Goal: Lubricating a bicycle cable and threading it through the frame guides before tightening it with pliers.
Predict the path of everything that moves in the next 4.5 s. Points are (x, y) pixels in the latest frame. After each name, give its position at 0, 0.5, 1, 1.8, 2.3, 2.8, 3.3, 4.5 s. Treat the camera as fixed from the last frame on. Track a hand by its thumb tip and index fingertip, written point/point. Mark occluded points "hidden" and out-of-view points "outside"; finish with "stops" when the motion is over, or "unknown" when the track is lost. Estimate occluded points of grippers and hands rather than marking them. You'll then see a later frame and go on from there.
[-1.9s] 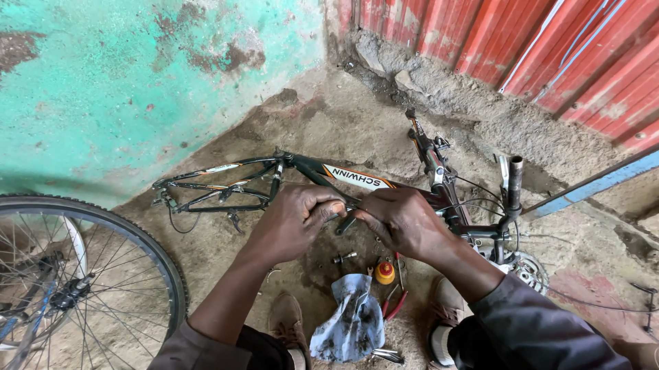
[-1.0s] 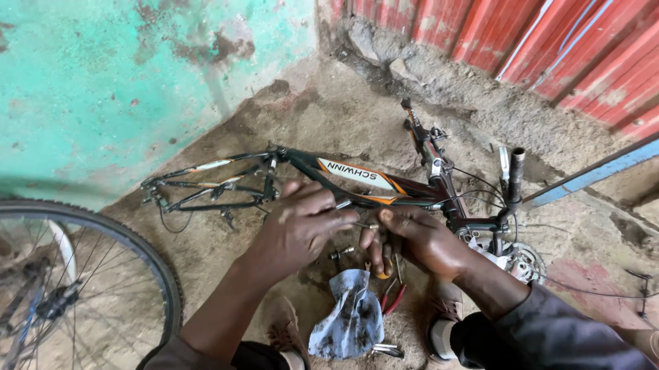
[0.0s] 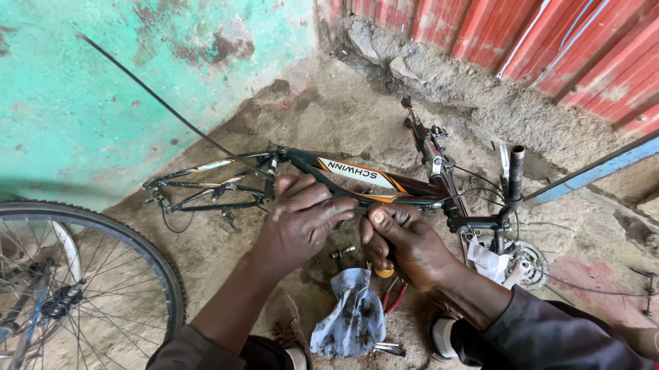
black cable housing: (214, 143) (211, 148) (347, 214) (256, 214) (253, 207) (248, 236) (247, 236) (256, 218)
red-handled pliers: (394, 291) (394, 291) (394, 291) (394, 291) (362, 284) (362, 294) (359, 352) (185, 328)
left hand: (353, 214)/(360, 200) (348, 222)/(354, 212) (337, 207)/(346, 212) (341, 227)/(339, 232) (336, 205)/(339, 200) (333, 195)/(344, 186) (316, 189)/(323, 181) (321, 195)/(320, 191)
right hand: (374, 212)/(364, 239) (365, 219)/(361, 251) (357, 220)/(354, 245) (379, 269)/(387, 268) (378, 280)/(371, 291) (405, 290)/(416, 295) (375, 245)/(379, 248) (339, 235)/(343, 222)

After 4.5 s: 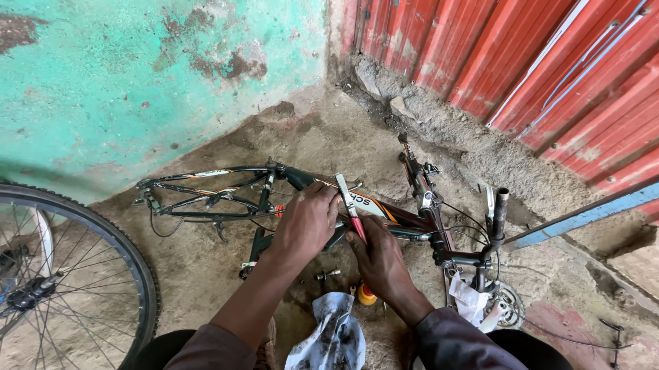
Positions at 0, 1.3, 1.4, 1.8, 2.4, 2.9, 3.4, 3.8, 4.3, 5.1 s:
red-handled pliers: (352, 213) (327, 224) (322, 226) (308, 232) (305, 233) (317, 224) (323, 222) (335, 218) (375, 206) (370, 209)
left hand: (333, 200)/(332, 197) (356, 190)/(332, 204) (353, 191)/(333, 203) (351, 190)/(335, 202) (355, 189)/(335, 201) (360, 196)/(334, 194) (361, 200)/(338, 180) (362, 200)/(339, 181) (344, 195)/(339, 184) (349, 192)/(349, 191)
right hand: (349, 237)/(352, 227) (349, 238)/(358, 236) (348, 238)/(358, 234) (345, 238)/(351, 234) (346, 237)/(355, 239) (352, 234)/(362, 244) (355, 236)/(356, 234) (355, 236)/(357, 229) (365, 226)/(373, 223) (355, 229)/(362, 245)

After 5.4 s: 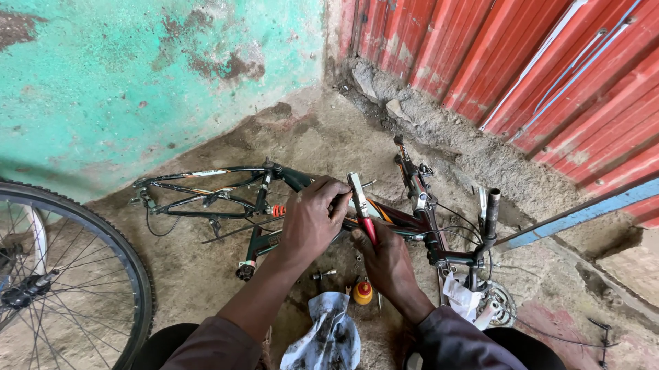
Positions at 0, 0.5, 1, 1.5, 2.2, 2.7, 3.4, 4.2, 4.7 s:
black cable housing: (278, 218) (280, 231) (285, 236) (284, 232) (282, 225) (282, 221) (280, 220) (291, 227) (297, 223)
left hand: (349, 194)/(346, 194) (359, 199)/(338, 180) (361, 202)/(340, 193) (365, 198)/(337, 176) (346, 193)/(350, 189) (347, 194)/(349, 192) (347, 193)/(343, 187) (367, 204)/(347, 190) (377, 202)/(356, 191)
right hand: (354, 229)/(357, 244) (354, 229)/(358, 242) (358, 234)/(358, 241) (363, 230)/(376, 230) (363, 227)/(362, 238) (359, 228)/(365, 234) (361, 229)/(363, 233) (357, 237)/(360, 235) (365, 235)/(365, 233)

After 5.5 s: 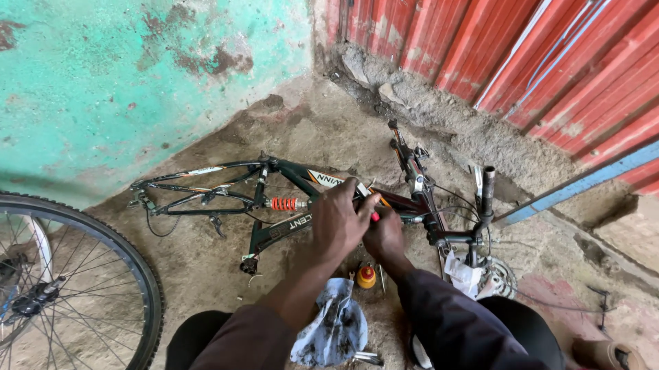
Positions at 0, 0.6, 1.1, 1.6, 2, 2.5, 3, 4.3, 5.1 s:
black cable housing: (299, 214) (307, 219) (282, 214) (282, 213) (281, 209) (281, 213) (287, 207) (287, 200) (258, 205)
red-handled pliers: (371, 209) (370, 205) (371, 202) (371, 200) (369, 201) (369, 200) (362, 201) (375, 193) (364, 199)
left hand: (374, 195)/(351, 182) (378, 196)/(361, 186) (350, 183)/(343, 171) (360, 187)/(358, 185) (354, 185)/(352, 183) (358, 187)/(338, 170) (362, 188)/(343, 180) (351, 180)/(340, 160) (330, 177)/(336, 175)
right hand: (366, 221)/(368, 229) (355, 217)/(359, 228) (364, 214)/(365, 230) (362, 210)/(368, 216) (361, 212)/(364, 221) (362, 207)/(368, 219) (355, 212)/(363, 219) (358, 204)/(366, 219) (360, 217)/(369, 219)

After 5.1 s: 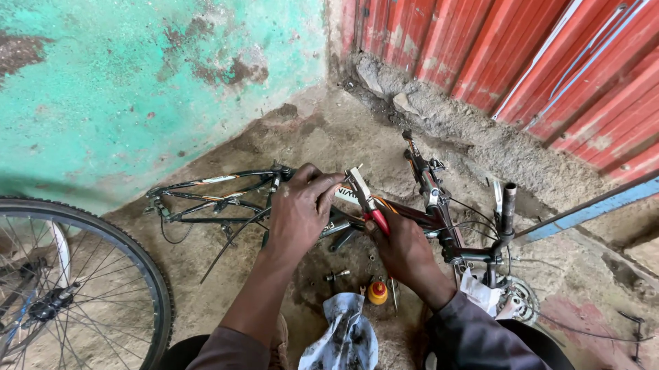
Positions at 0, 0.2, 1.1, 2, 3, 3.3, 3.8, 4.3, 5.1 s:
black cable housing: (265, 212) (266, 212) (262, 212) (342, 177) (277, 232) (286, 250) (283, 232) (287, 231) (282, 234)
red-handled pliers: (370, 206) (367, 207) (368, 206) (372, 206) (365, 199) (366, 196) (367, 194) (368, 193) (373, 191)
left hand: (336, 184)/(342, 182) (339, 184)/(339, 184) (330, 180)/(335, 179) (338, 178)/(338, 173) (349, 177)/(351, 175) (352, 175)/(352, 176) (352, 174)/(353, 177) (358, 174)/(357, 174) (358, 174)/(358, 177)
right hand: (366, 224)/(375, 226) (366, 227)/(371, 223) (366, 226)/(370, 220) (363, 223)/(364, 236) (359, 212)/(358, 221) (358, 208)/(357, 216) (358, 209)/(360, 208) (356, 205)/(357, 225) (362, 203)/(360, 225)

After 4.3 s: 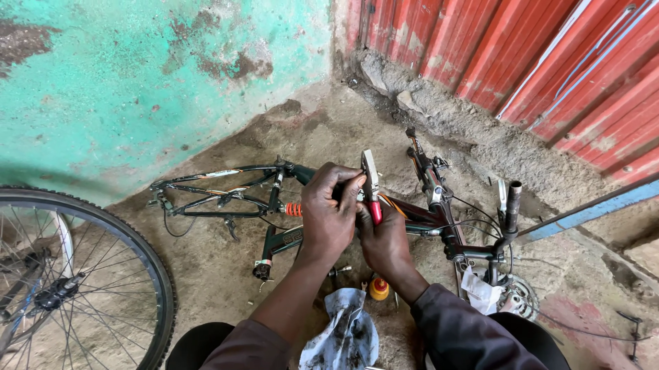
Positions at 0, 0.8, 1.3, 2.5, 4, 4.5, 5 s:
black cable housing: (291, 229) (286, 232) (288, 233) (306, 235) (288, 225) (282, 229) (273, 236)
red-handled pliers: (373, 194) (378, 193) (373, 194) (376, 217) (370, 237) (395, 202) (389, 202)
left hand: (364, 175)/(363, 175) (364, 175)/(364, 178) (350, 174)/(350, 168) (371, 195)/(358, 181) (347, 192)/(346, 191) (350, 177)/(350, 173) (350, 174)/(351, 170)
right hand: (360, 207)/(361, 226) (366, 205)/(363, 226) (370, 212)/(363, 223) (364, 224)/(369, 239) (369, 252)/(375, 256) (388, 208)/(390, 207) (399, 210)/(396, 175)

